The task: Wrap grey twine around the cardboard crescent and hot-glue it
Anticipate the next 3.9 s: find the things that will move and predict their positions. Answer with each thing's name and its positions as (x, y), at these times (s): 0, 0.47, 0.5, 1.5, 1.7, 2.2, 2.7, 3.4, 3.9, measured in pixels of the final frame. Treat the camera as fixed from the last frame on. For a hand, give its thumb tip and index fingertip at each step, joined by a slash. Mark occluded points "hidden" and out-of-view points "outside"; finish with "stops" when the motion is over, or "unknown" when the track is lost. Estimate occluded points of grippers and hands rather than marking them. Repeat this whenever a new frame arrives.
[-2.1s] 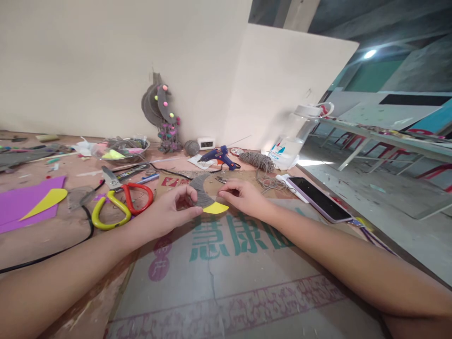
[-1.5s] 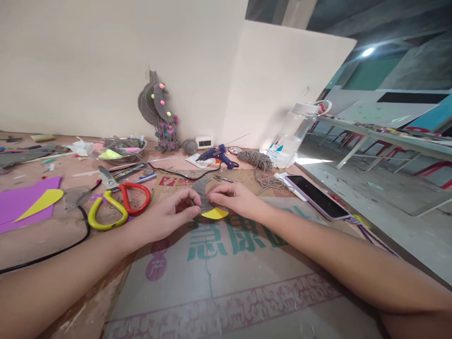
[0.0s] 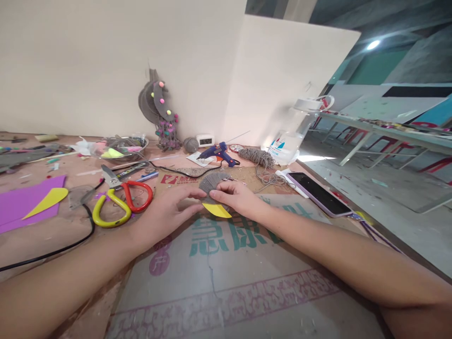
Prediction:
twine-wrapped yellow crescent: (210, 190) (209, 191) (209, 191) (207, 192) (206, 194) (203, 198) (203, 197) (208, 189) (214, 182)
left hand: (201, 205)/(204, 197) (201, 206)/(206, 201) (201, 206)/(206, 201) (201, 197)/(202, 197) (200, 198)/(197, 206) (197, 192)/(198, 195) (197, 192)/(197, 197) (195, 204)/(205, 201) (189, 186)/(190, 193)
right hand: (210, 193)/(222, 203) (210, 194)/(224, 204) (210, 194)/(224, 203) (208, 197)/(216, 205) (207, 199)/(215, 206) (204, 204)/(214, 210) (205, 204)/(213, 210) (212, 188)/(216, 197) (216, 182)/(221, 192)

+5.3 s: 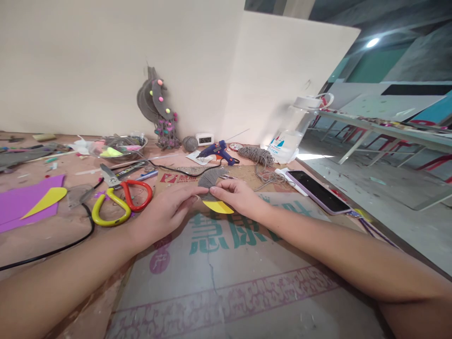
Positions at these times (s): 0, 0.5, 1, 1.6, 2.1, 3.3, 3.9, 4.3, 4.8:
twine-wrapped yellow crescent: (209, 187) (200, 189) (200, 191) (205, 190) (204, 190) (209, 187) (204, 189) (205, 188) (195, 192)
left hand: (195, 201)/(208, 191) (196, 188)/(195, 194) (198, 191)/(196, 181) (201, 201)/(201, 194) (200, 197)/(199, 194) (193, 185)/(192, 198) (195, 187)/(197, 199) (197, 189)/(198, 197) (199, 191)/(202, 195)
right hand: (211, 189)/(219, 200) (210, 192)/(213, 201) (209, 195)/(212, 201) (213, 190)/(217, 198) (217, 189)/(221, 200) (213, 186)/(217, 194) (209, 190)/(213, 197) (210, 190)/(213, 196) (209, 195)/(203, 198)

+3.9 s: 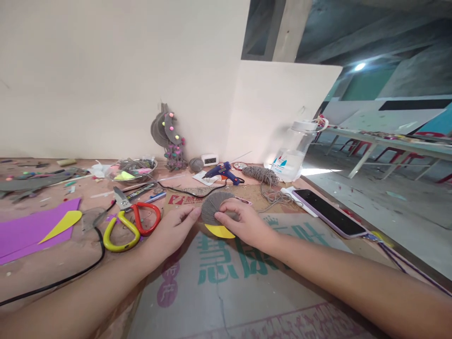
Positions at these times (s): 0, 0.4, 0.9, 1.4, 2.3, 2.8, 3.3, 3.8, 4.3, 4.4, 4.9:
twine-wrapped yellow crescent: (211, 212) (211, 211) (203, 215) (202, 211) (206, 213) (207, 212) (208, 213) (204, 212) stops
blue hot glue gun: (223, 171) (223, 171) (223, 171) (223, 171) (223, 171) (221, 170) (228, 164) (248, 191) (242, 222) stops
left hand: (203, 211)/(204, 222) (204, 212)/(205, 221) (206, 215)/(209, 218) (202, 208)/(197, 218) (201, 204)/(198, 213) (200, 204)/(199, 211) (200, 204)/(200, 210) (198, 204)/(195, 209) (196, 203)/(195, 205) stops
right hand: (216, 214)/(219, 221) (216, 213)/(219, 220) (216, 219)/(210, 222) (213, 219)/(212, 222) (237, 187)/(235, 185) (232, 181)/(232, 168) (225, 171)/(227, 167) (241, 202)/(240, 201) (236, 233)/(242, 228) (236, 234)/(243, 228) (234, 236)/(244, 230)

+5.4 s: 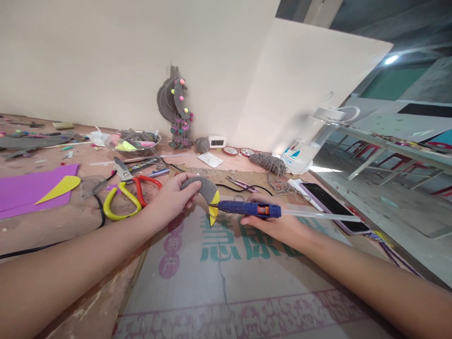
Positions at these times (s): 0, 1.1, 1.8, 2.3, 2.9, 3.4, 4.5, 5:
blue hot glue gun: (251, 209) (251, 209) (253, 205) (255, 203) (256, 200) (256, 198) (228, 153) (232, 154)
right hand: (241, 221)/(250, 215) (241, 220)/(250, 215) (243, 213)/(253, 211) (244, 209)/(249, 206) (245, 207)/(247, 199) (246, 203)/(245, 198) (227, 156)/(230, 157) (240, 183)/(237, 184)

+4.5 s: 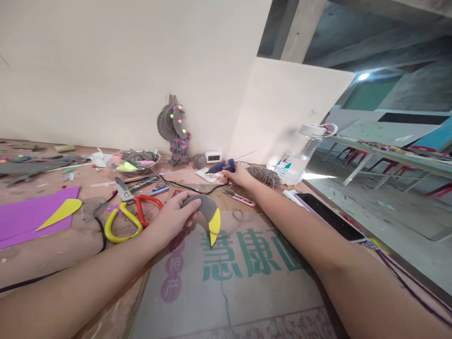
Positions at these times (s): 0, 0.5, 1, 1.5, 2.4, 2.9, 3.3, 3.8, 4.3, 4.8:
twine-wrapped yellow crescent: (210, 211) (209, 209) (210, 212) (213, 219) (219, 218) (220, 220) (221, 220) (217, 215) stops
left hand: (202, 199)/(202, 201) (203, 199)/(202, 200) (205, 201)/(203, 203) (208, 209)/(208, 207) (213, 211)/(207, 197) (218, 221)/(223, 219) (221, 224)/(223, 220) (217, 217)/(218, 214) stops
right hand: (223, 171)/(226, 171) (236, 199)/(233, 199) (231, 217)/(230, 223) (231, 216)/(230, 220) (226, 216)/(226, 224) (228, 213)/(227, 223) (229, 212)/(231, 223) (233, 212)/(235, 217) (233, 211)/(235, 217) (238, 211)/(227, 205)

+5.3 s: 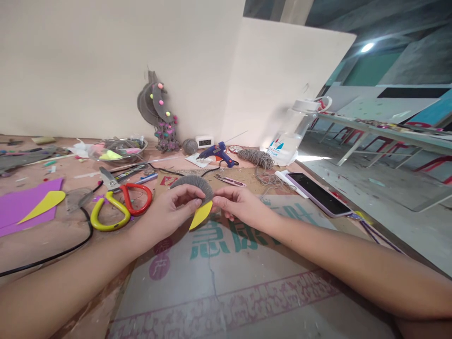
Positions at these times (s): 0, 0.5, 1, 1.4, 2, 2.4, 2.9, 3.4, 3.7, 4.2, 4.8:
small pink thread snips: (230, 181) (230, 181) (230, 181) (228, 180) (227, 179) (233, 163) (223, 193) (215, 200) (213, 202) stops
left hand: (203, 200)/(204, 198) (203, 201)/(205, 201) (204, 199)/(201, 209) (201, 197)/(197, 208) (199, 194)/(194, 206) (199, 195)/(195, 206) stops
right hand: (212, 200)/(208, 202) (213, 200)/(214, 205) (216, 195)/(216, 200) (223, 183)/(217, 185) (234, 182)/(225, 176) (244, 165)/(237, 161) (229, 199)/(225, 189) (225, 204)/(222, 196) (223, 206)/(220, 197) (225, 204)/(220, 198) (223, 208)/(218, 201)

